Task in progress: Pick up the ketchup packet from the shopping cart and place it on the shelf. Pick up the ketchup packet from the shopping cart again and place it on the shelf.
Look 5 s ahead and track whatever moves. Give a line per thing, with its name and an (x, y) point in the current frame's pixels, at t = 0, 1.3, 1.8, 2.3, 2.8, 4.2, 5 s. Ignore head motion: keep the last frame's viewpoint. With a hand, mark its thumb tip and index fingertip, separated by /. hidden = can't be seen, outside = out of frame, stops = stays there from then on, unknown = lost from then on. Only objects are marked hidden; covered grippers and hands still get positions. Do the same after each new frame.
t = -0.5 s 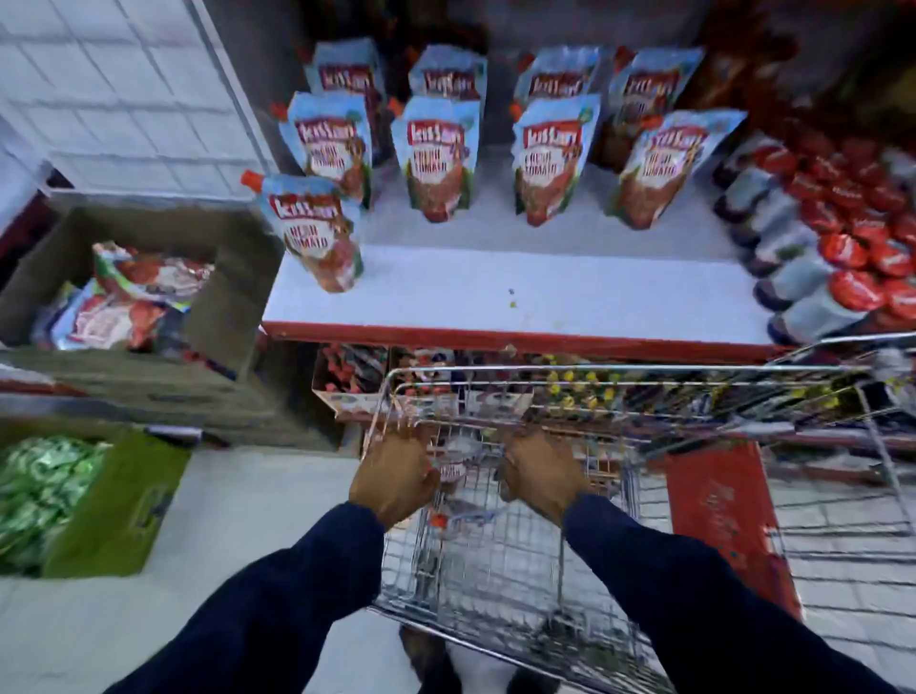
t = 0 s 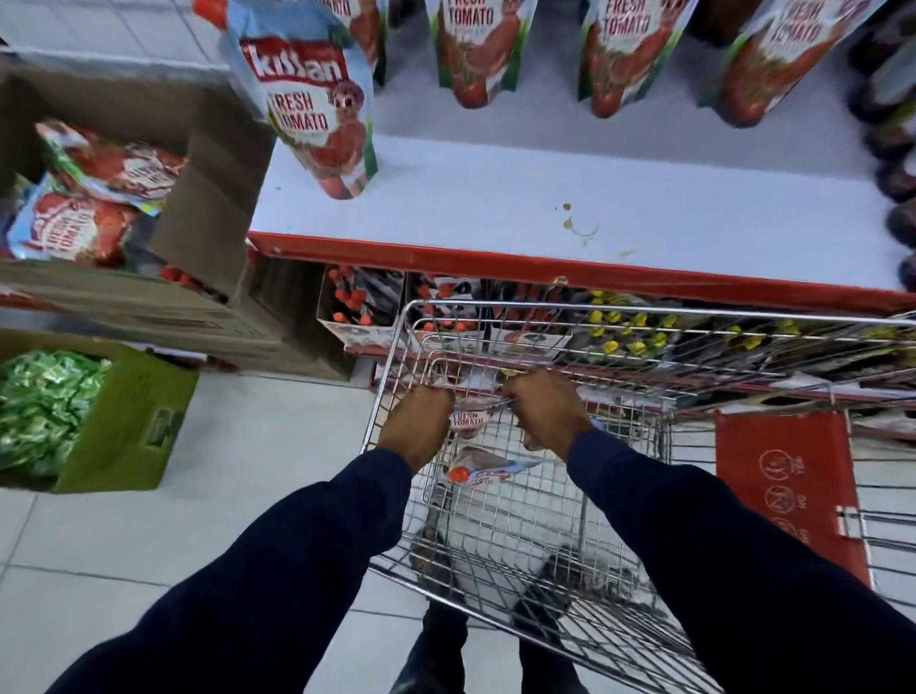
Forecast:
blue Kissan ketchup pouch: (469, 414) (475, 114) (471, 130) (464, 119) stops
blue Kissan ketchup pouch: (487, 467) (487, 467) (487, 467) (487, 467) (494, 475) (709, 134) (678, 130)
left hand: (432, 417)/(445, 416) (400, 31)/(423, 17) (421, 71)/(433, 9) (488, 315)/(528, 182) (465, 504)/(466, 466) (687, 48)/(693, 40) (690, 74)/outside
right hand: (529, 404)/(516, 411) outside/(552, 8) (540, 49)/(540, 24) (561, 308)/(600, 189) (553, 491)/(534, 445) (858, 42)/(849, 46) (792, 90)/(812, 8)

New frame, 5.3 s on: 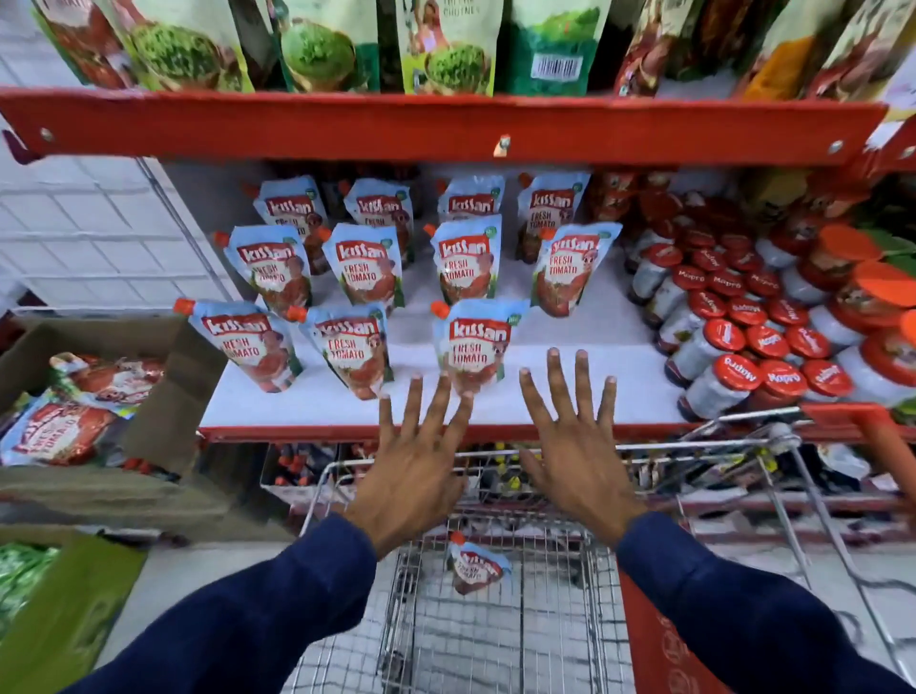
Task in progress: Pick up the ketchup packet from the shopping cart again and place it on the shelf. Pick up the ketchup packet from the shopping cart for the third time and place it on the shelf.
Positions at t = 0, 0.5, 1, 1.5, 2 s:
blue Kissan ketchup pouch: (475, 567) (482, 566) (482, 573) (532, 501) (597, 365)
left hand: (472, 477)/(464, 393) (452, 572)/(462, 519) (446, 556)/(461, 549) (495, 478)/(507, 461) (567, 332)/(565, 330)
right hand: (518, 449)/(531, 370) (501, 581)/(513, 553) (513, 567)/(510, 559) (577, 476)/(575, 460) (650, 324)/(651, 316)

